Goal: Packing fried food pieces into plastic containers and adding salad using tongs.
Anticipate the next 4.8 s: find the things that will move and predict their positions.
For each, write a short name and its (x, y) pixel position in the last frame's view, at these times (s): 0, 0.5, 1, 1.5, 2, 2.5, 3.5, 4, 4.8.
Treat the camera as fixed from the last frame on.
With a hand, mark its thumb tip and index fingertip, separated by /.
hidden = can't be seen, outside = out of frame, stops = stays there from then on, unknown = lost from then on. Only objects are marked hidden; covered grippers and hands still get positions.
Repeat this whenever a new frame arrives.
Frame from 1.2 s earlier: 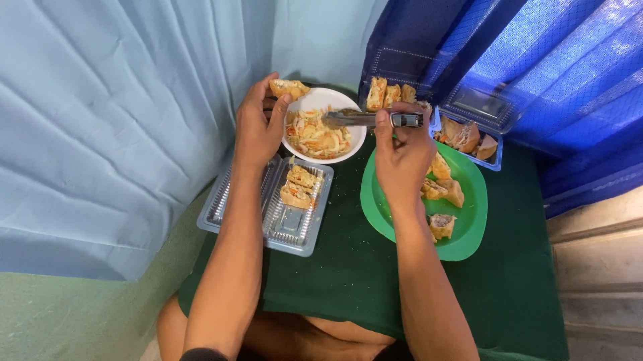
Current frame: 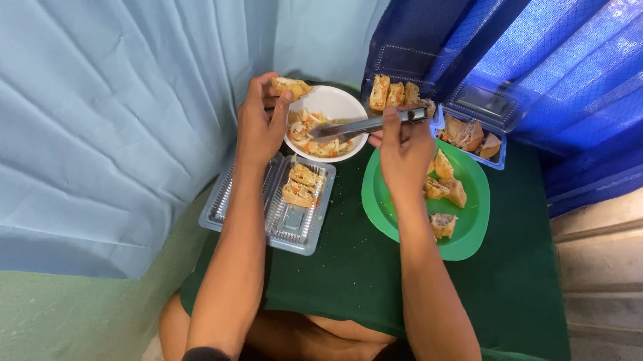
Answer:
metal tongs: (368, 124) (375, 116) (366, 116) (373, 113) (380, 115) (401, 107) (388, 115) (379, 118) (393, 109)
fried stuffed tofu piece: (290, 88) (289, 89) (289, 85) (288, 85) (289, 83) (299, 92) (294, 85) (292, 85) (311, 105)
left hand: (287, 91)/(276, 75) (285, 92)/(275, 76) (287, 93)/(276, 71) (285, 93)/(273, 68) (287, 93)/(277, 65) (293, 103)/(289, 79) (288, 104)/(279, 71) (287, 102)/(277, 68) (302, 114)/(301, 91)
right hand: (394, 111)/(394, 111) (393, 108)/(397, 102) (375, 117)/(388, 105) (390, 113)/(398, 101) (393, 113)/(403, 104) (433, 105)/(432, 97) (403, 110)/(411, 104) (386, 115)/(397, 108) (430, 104)/(432, 98)

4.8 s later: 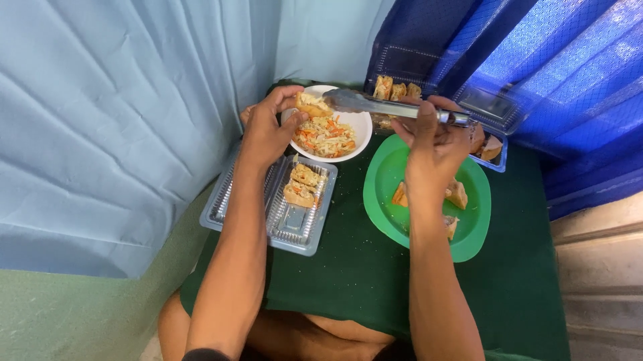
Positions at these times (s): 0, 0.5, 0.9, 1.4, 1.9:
metal tongs: (395, 108) (396, 113) (372, 120) (378, 118) (395, 110)
fried stuffed tofu piece: (312, 104) (299, 89) (301, 92) (302, 96) (302, 98)
left hand: (304, 113)/(303, 89) (292, 99)/(284, 78) (295, 101)/(288, 79) (294, 106)/(290, 82) (294, 107)/(291, 85)
right hand: (431, 104)/(433, 98) (417, 105)/(425, 99) (387, 114)/(391, 107) (397, 110)/(399, 108) (424, 107)/(424, 101)

